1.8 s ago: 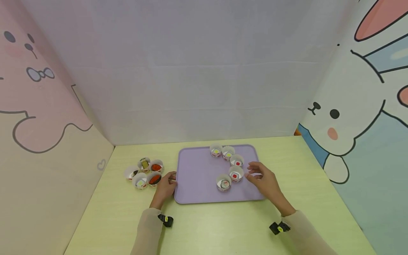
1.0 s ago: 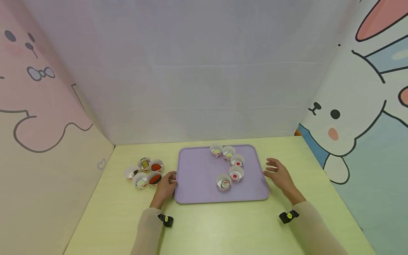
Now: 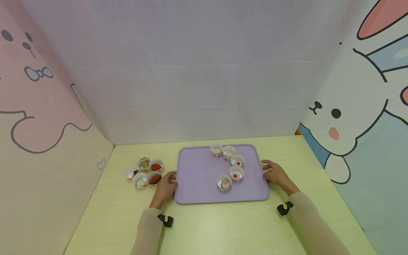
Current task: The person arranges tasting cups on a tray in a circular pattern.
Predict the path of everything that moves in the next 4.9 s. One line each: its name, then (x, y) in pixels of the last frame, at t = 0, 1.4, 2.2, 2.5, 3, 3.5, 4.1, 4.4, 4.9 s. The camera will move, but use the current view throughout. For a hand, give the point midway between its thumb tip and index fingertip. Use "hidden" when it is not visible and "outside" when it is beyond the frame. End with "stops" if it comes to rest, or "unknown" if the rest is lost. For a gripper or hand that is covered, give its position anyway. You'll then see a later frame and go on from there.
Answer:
left hand: (176, 178) (173, 176) (144, 174) (133, 177) (121, 179) (123, 179) (126, 175) (127, 173) (129, 173)

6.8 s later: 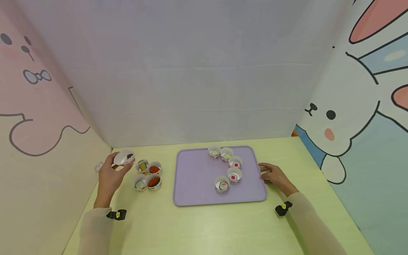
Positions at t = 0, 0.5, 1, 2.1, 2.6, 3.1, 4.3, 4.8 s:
white cup with dark sushi piece: (124, 159) (145, 157) (167, 162) (197, 177) (204, 178) (209, 176) (208, 186) (211, 187)
left hand: (124, 158) (145, 158) (167, 163) (197, 178) (204, 179) (208, 176) (209, 187) (210, 188)

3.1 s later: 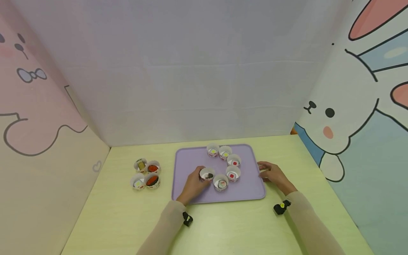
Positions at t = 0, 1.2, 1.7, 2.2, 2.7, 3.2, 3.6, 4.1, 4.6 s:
white cup with dark sushi piece: (207, 175) (207, 185) (210, 186) stops
left hand: (207, 175) (207, 186) (209, 186) (210, 187) (210, 186) (204, 183) (196, 178) (181, 169) (161, 167)

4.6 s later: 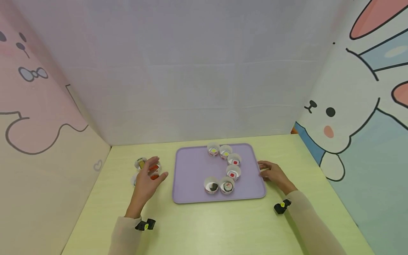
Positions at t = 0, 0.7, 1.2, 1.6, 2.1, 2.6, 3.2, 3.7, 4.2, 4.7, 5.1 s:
white cup with pale green sushi piece: (135, 181) (135, 181) (135, 181) (135, 181) (138, 182) (138, 181) (138, 182) (134, 182) (133, 176) (141, 169) (155, 163)
left hand: (162, 166) (138, 171) (133, 175) (134, 180) (138, 181) (139, 180) (139, 181) (135, 181) (135, 174) (143, 167) (158, 162)

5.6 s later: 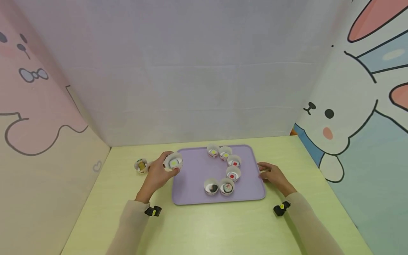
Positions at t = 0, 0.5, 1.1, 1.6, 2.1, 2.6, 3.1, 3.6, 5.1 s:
white cup with pale green sushi piece: (173, 162) (186, 165) (194, 171) (197, 175) (200, 176) (200, 178) stops
left hand: (175, 162) (188, 165) (196, 170) (198, 174) (201, 176) (202, 178) (201, 177) (201, 179) (172, 166)

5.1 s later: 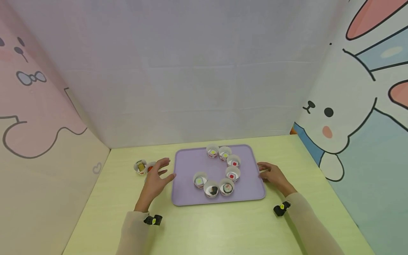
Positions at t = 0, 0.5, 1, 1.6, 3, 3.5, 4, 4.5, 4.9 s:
white cup with red roe sushi: (152, 183) (152, 183) (152, 183) (152, 183) (152, 183) (151, 184) (148, 184) (145, 179) (147, 174)
left hand: (171, 167) (157, 169) (148, 177) (150, 182) (153, 183) (152, 184) (149, 184) (146, 179) (148, 174)

